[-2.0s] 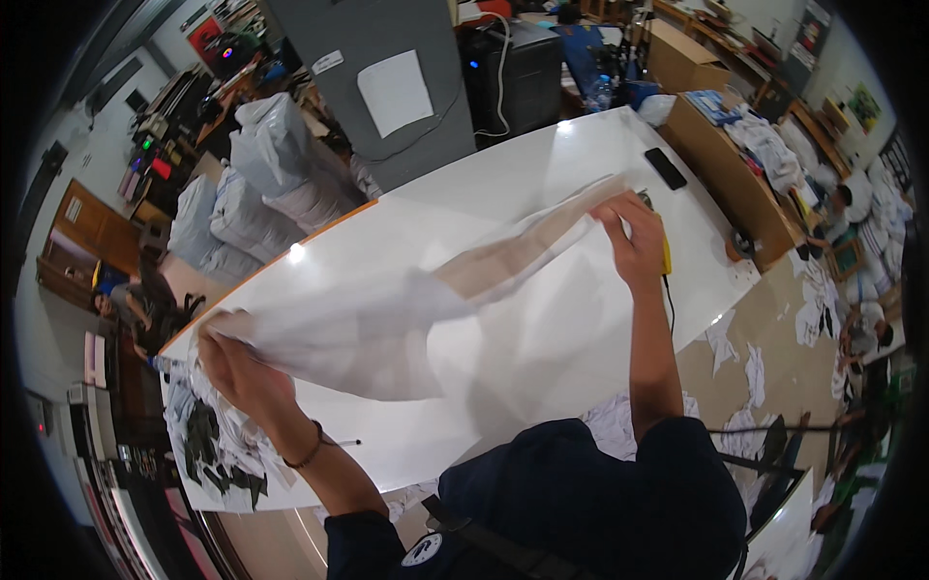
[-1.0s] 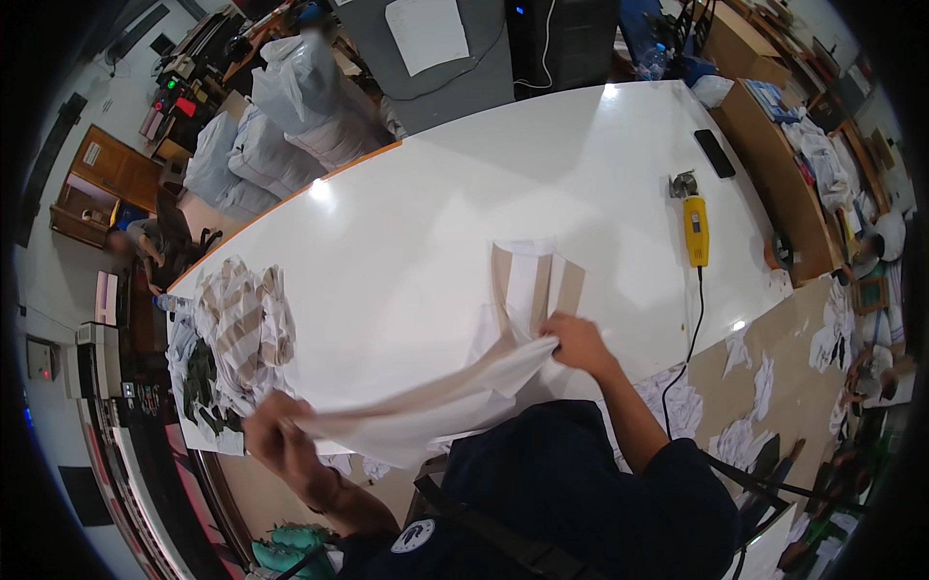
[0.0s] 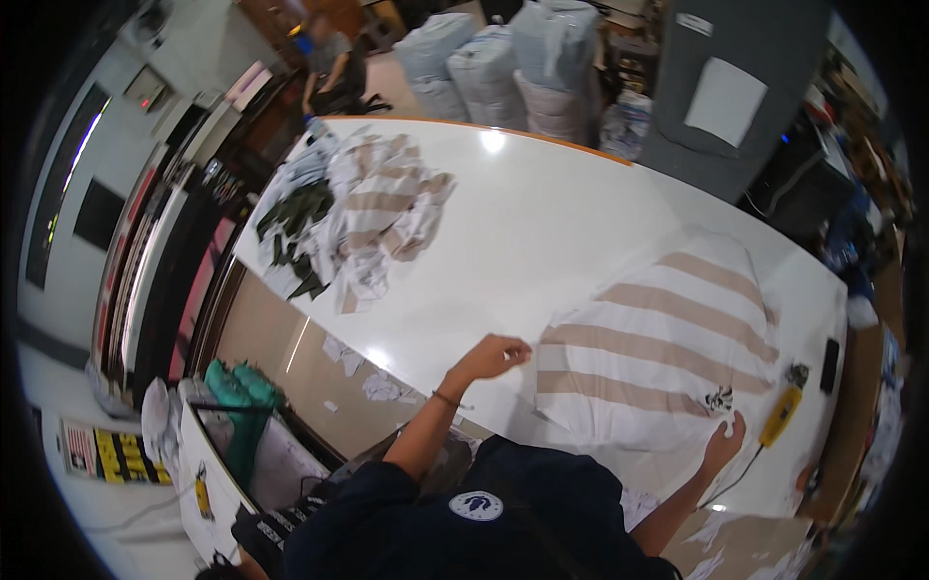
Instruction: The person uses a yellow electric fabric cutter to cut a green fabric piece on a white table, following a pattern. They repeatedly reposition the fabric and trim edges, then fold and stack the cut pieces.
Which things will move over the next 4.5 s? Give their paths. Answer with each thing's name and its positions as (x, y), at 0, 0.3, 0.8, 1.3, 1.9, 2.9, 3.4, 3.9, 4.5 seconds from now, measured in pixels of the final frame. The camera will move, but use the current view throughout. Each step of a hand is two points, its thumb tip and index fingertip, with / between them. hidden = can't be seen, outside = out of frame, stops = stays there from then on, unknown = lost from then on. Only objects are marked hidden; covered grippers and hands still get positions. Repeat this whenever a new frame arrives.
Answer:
beige and white striped fabric panel: (656, 352) (612, 351) stops
small striped fabric piece with logo: (370, 210) (370, 210) (368, 212) (342, 145) (516, 314) (683, 338) stops
striped fabric panel with lettering: hidden hidden hidden hidden hidden (407, 227) (404, 221) (398, 248) (420, 309)
left hand: (524, 355)/(526, 348) (422, 265)/(411, 259) (363, 240)/(348, 239) (279, 99)/(287, 99) (484, 142)/(481, 148) (431, 309)/(425, 311) (408, 246)/(397, 243) (452, 303)/(456, 287) (365, 253)/(361, 247)
right hand: (724, 422)/(738, 406) (672, 390)/(688, 371) (728, 387)/(747, 380) (701, 375)/(707, 369) (567, 366)/(570, 336) (600, 395)/(612, 373) (488, 403)/(487, 368) (479, 338)/(497, 309) (563, 294)/(574, 274)

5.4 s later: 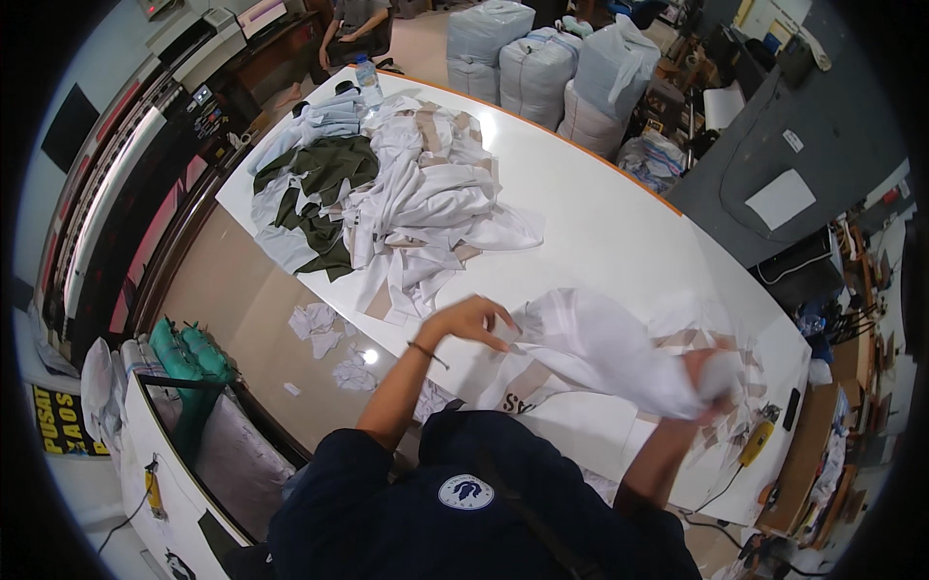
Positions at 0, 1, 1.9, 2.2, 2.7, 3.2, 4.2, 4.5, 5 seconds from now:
striped fabric panel with lettering: (602, 348) (536, 359) (575, 277) (621, 271) (649, 360) (669, 361) (566, 369) (557, 358) (579, 358)
striped fabric panel with lettering: hidden hidden hidden hidden hidden hidden (415, 219) (423, 215) (495, 251)
left hand: (503, 341)/(507, 323) (575, 411)/(592, 405) (416, 95)/(426, 103) (479, 133)/(472, 130) (564, 343)/(565, 332) (596, 346)/(593, 336) (487, 231)/(483, 223) (399, 212)/(390, 206) (543, 330)/(559, 316)
right hand: (724, 380)/(705, 349) (567, 410)/(565, 378) (752, 271)/(737, 266) (803, 265)/(786, 256) (803, 284)/(789, 285) (823, 330)/(811, 328) (603, 413)/(598, 393) (587, 381)/(601, 370) (570, 366)/(592, 336)

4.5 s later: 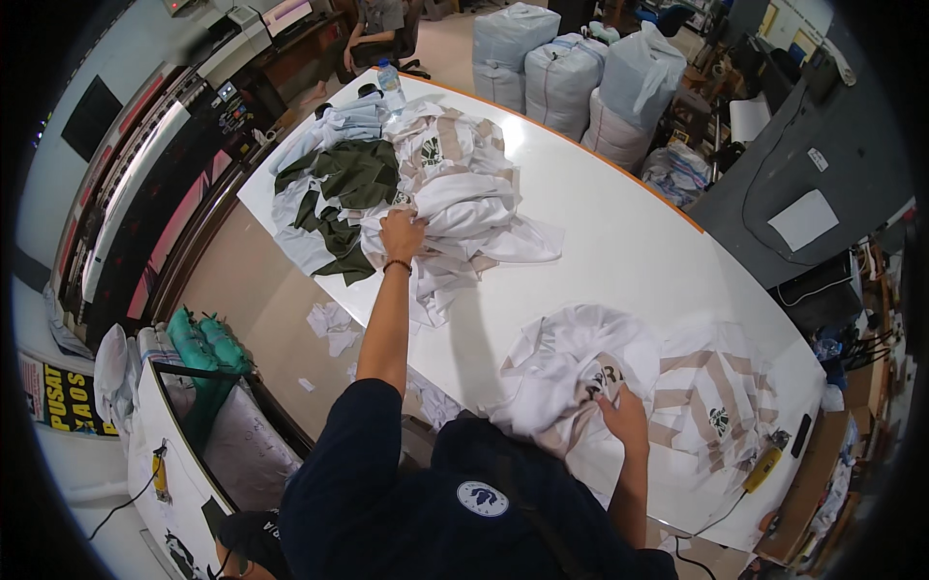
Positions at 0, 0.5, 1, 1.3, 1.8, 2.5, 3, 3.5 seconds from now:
striped fabric panel with lettering: (569, 374) (592, 376) stops
striped fabric panel with lettering: (443, 225) (509, 268) (583, 344) (665, 311) (620, 352) (604, 353) (576, 376) (579, 374)
crumpled beige and white striped fabric: hidden hidden hidden hidden (481, 223) (481, 223) (452, 227) (522, 191)
left hand: (419, 221)/(410, 214) (554, 349)/(571, 335) (521, 305)/(534, 282) (522, 175)/(530, 158) (496, 369)/(519, 362) (567, 432)/(588, 422) (449, 214)/(433, 220) (566, 241)/(577, 224)
right hand: (597, 400)/(612, 390) (579, 386)/(603, 357) (601, 399)/(616, 362) (721, 343)/(754, 319) (731, 466)/(738, 450) (624, 428)/(630, 386) (570, 448)/(563, 416) (605, 368)/(646, 322)

